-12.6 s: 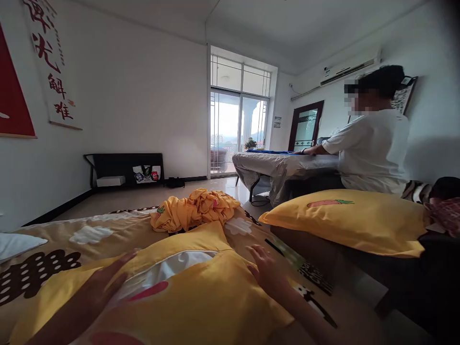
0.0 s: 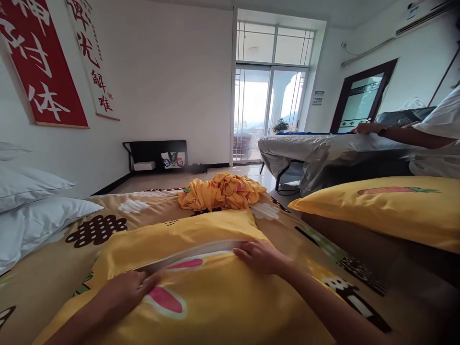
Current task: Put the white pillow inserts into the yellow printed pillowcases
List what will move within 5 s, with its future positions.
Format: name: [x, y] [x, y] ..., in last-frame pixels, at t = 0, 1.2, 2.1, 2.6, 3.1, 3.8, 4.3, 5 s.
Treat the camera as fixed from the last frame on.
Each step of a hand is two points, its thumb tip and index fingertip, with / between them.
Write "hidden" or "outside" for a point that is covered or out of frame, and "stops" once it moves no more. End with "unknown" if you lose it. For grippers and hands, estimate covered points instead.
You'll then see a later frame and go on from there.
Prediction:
yellow rabbit-print pillowcase with white pillow insert: [201, 283] [206, 265] [210, 250] [199, 251] [198, 253] [199, 249] [203, 247] [204, 245]
left hand: [159, 274]/[153, 289] [164, 206]/[149, 223] [177, 244]/[177, 254] [173, 246]/[179, 252] [171, 243]/[173, 252] [151, 242]/[158, 241] [148, 247]/[156, 249] [149, 248]/[155, 247]
right hand: [235, 249]/[244, 261] [253, 203]/[260, 209] [260, 235]/[263, 245] [224, 228]/[226, 236] unknown

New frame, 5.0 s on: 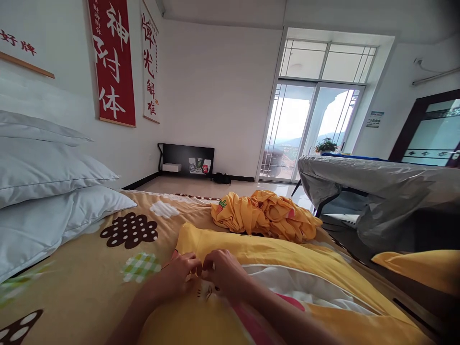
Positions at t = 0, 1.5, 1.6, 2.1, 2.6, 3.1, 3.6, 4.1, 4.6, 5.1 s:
yellow rabbit-print pillowcase with white pillow insert: [270, 302] [267, 314] [267, 313] [269, 315] [270, 319] [270, 320] [266, 319] [295, 318] [303, 326] [309, 330]
left hand: [192, 280]/[199, 281] [196, 274]/[195, 279] [195, 275]/[196, 279] [197, 273]/[197, 280] [197, 272]/[194, 278] [197, 271]/[190, 277] [193, 262]/[186, 270] [218, 278]/[225, 270] [285, 294]/[291, 298] [289, 289]/[292, 299]
right hand: [207, 275]/[202, 276] [199, 288]/[200, 282] [198, 284]/[200, 280] [202, 278]/[202, 275] [203, 278]/[203, 279] [218, 281]/[217, 281] [293, 288]/[291, 293] [317, 296]/[308, 295] [304, 304]/[298, 302] [361, 307]/[368, 331]

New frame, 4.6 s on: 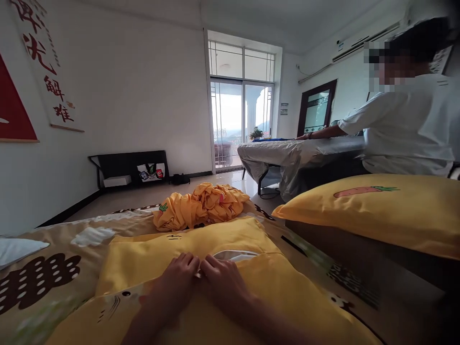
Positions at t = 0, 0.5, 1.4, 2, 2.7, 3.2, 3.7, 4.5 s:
right hand: [202, 275]/[200, 275] [234, 258]/[239, 272] [222, 280]/[219, 284] [237, 270]/[245, 284] [247, 276]/[234, 270] [239, 288]/[235, 292] [243, 281]/[242, 284] [254, 272]/[237, 270]

